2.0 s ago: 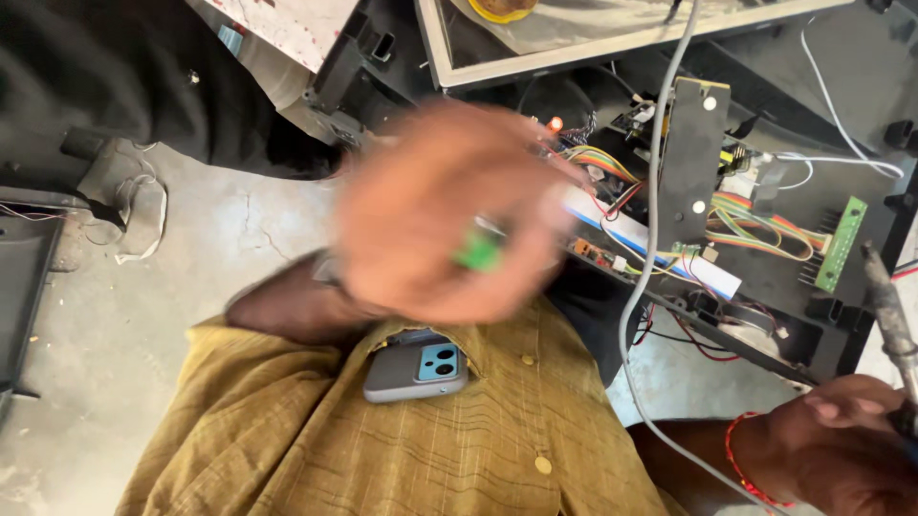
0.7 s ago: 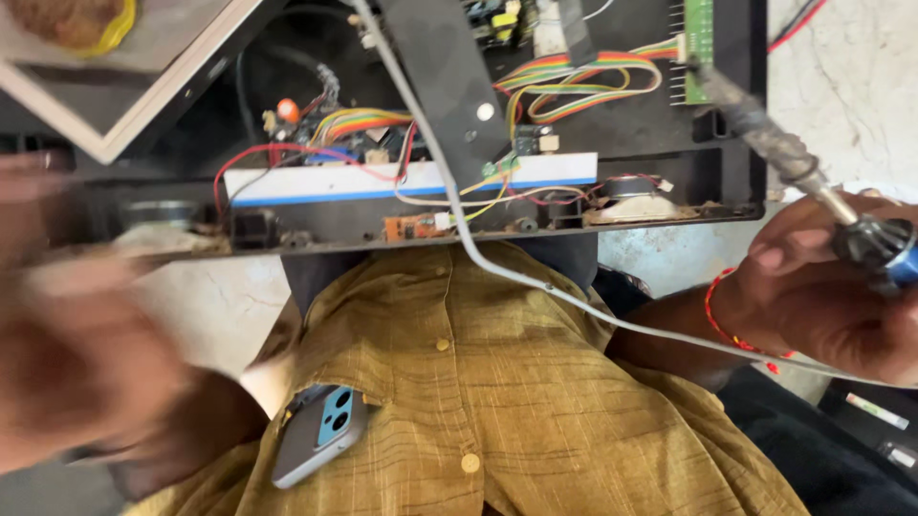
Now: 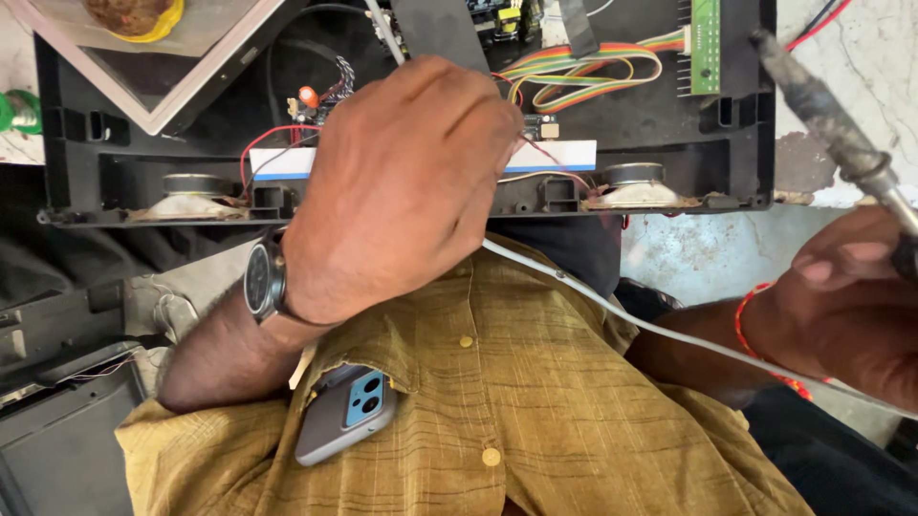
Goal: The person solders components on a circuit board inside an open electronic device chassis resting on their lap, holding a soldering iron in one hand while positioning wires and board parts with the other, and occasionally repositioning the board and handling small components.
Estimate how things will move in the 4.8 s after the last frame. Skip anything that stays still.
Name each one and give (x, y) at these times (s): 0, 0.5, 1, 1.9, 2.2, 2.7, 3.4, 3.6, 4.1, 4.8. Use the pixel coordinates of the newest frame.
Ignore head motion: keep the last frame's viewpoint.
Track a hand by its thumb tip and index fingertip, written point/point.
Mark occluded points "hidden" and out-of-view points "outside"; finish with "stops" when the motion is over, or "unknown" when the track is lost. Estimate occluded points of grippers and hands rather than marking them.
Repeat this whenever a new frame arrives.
blue-handled soldering iron: (904, 218) (846, 212) (790, 202) (724, 198) (725, 196) (754, 188) (772, 189) stops
red-black wire with white connector: (552, 161) (595, 170) (561, 199) (534, 208) (534, 216) (530, 229) (530, 239) (535, 238) (532, 241) (519, 242)
left hand: (494, 161)/(502, 134) (503, 152)/(499, 123) (469, 165)/(491, 140) (480, 145)/(499, 101) (477, 148)/(499, 100) (476, 158)/(489, 115) (496, 153)/(492, 91) (503, 148)/(496, 91) (503, 150)/(496, 87) (504, 139)/(498, 92)
right hand: outside/(866, 268) outside/(873, 221) (880, 242)/(838, 214) (838, 211)/(790, 204) (841, 208)/(788, 206) (876, 196)/(816, 203) (880, 196)/(843, 188) (870, 198)/(843, 181) (888, 189)/(854, 182) (893, 194)/(850, 176)

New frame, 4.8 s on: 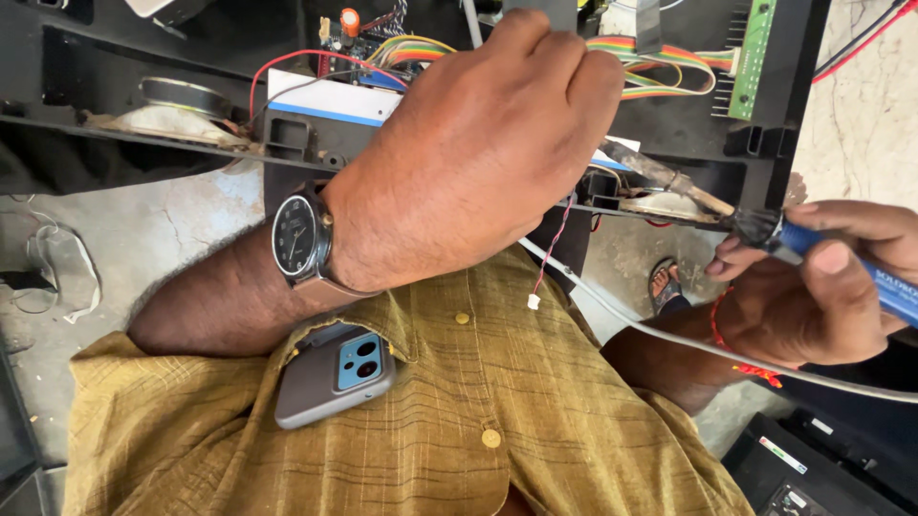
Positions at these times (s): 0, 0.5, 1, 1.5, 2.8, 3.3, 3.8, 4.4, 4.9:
blue-handled soldering iron: (752, 225) (738, 220) (727, 221) (722, 220) (705, 228) stops
red-black wire with white connector: (556, 241) (543, 238) (600, 225) (586, 235) (546, 248) stops
left hand: (559, 136)/(574, 89) (558, 132)/(581, 79) (548, 150)/(584, 117) (561, 157)/(587, 120) (552, 148)/(583, 111) (553, 147)/(584, 104) (559, 147)/(583, 104) (558, 143)/(582, 99) (553, 138)/(574, 99)
right hand: (850, 249)/(815, 227) (847, 244)/(791, 239) (832, 240)/(777, 233) (837, 237)/(770, 229) (809, 242)/(757, 241) (808, 241)/(757, 239) (813, 243)/(759, 243) (786, 247)/(767, 224) (779, 242)/(758, 231)

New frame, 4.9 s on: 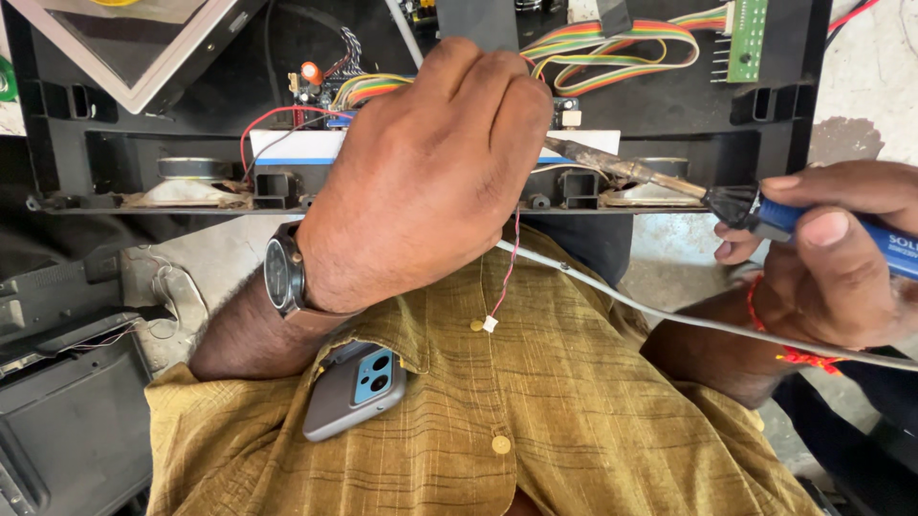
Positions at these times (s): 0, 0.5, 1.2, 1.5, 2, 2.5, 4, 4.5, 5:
blue-handled soldering iron: (726, 202) (747, 200) (764, 211) (764, 207) (783, 231) (754, 252) (649, 288) (616, 301) (611, 302)
red-black wire with white connector: (514, 255) (460, 270) (477, 245) (435, 245) (478, 234) (447, 240) (463, 231) (459, 235) (452, 242)
left hand: (505, 145)/(513, 103) (498, 137)/(518, 101) (495, 129)/(485, 94) (518, 128)/(483, 87) (486, 126)/(484, 83) (476, 136)/(495, 76) (500, 115)/(499, 83) (513, 116)/(505, 80) (505, 115)/(502, 82)
right hand: (819, 210)/(797, 198) (859, 204)/(816, 197) (884, 232)/(832, 209) (880, 228)/(834, 206) (861, 264)/(864, 231) (795, 295)/(828, 247) (674, 329)/(668, 316) (636, 345)/(626, 330) (636, 339)/(620, 325)

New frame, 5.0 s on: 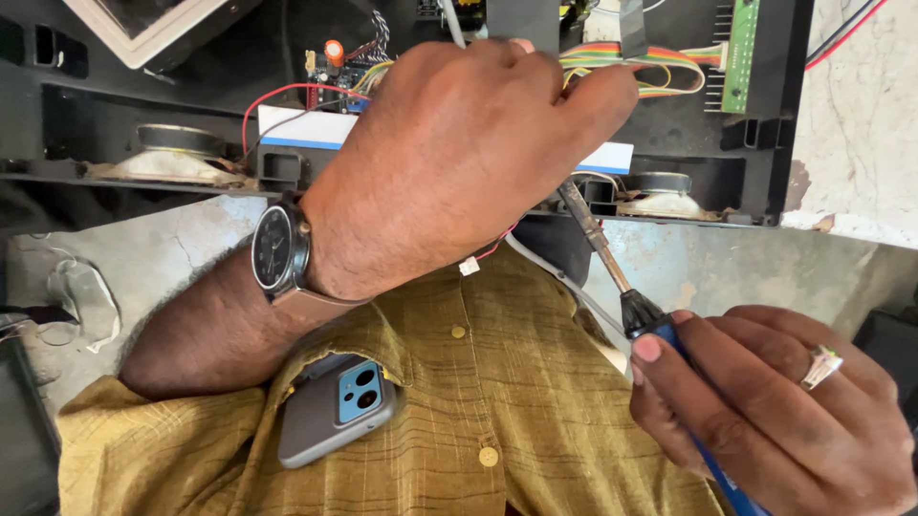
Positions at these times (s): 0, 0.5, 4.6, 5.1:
black rectangular plate: (524, 19) (524, 19) hidden (571, 120)
left hand: (563, 121)/(575, 87) (562, 115)/(568, 91) (576, 128)/(593, 106) (564, 113)/(597, 69)
right hand: (660, 347)/(654, 333) (656, 355)/(662, 330) (888, 376)/(854, 312) (883, 386)/(846, 308)

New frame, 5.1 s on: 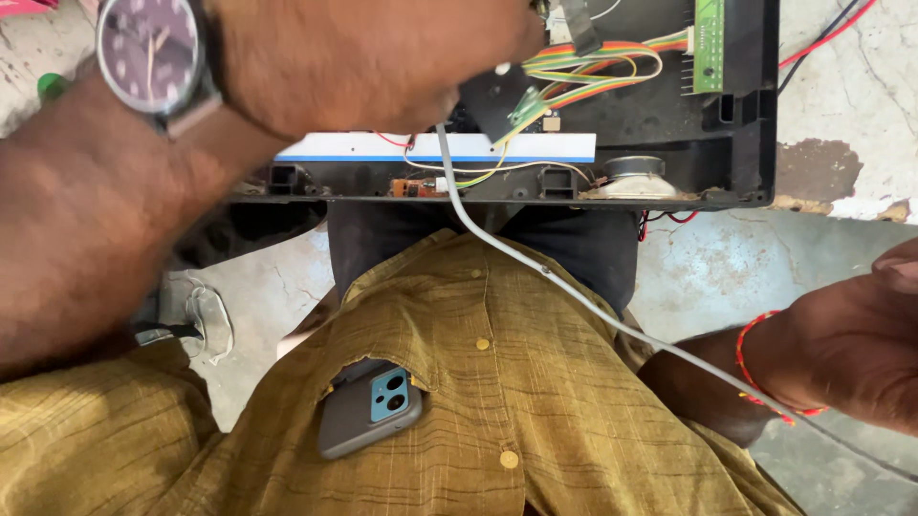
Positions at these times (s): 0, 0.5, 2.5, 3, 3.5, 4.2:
blue-handled soldering iron: hidden hidden (911, 199) (815, 178) (751, 166) (753, 183)
black rectangular plate: (498, 97) hidden (816, 27) stops
power circuit board with yellow transformers: hidden (478, 19) hidden (557, 23) (529, 43) hidden
left hand: (472, 86)/(493, 42) (494, 58)/(484, 1) unknown
right hand: outside/(911, 295) outside outside (853, 338)/(856, 244) (771, 309)/(785, 219) (785, 318)/(792, 236)

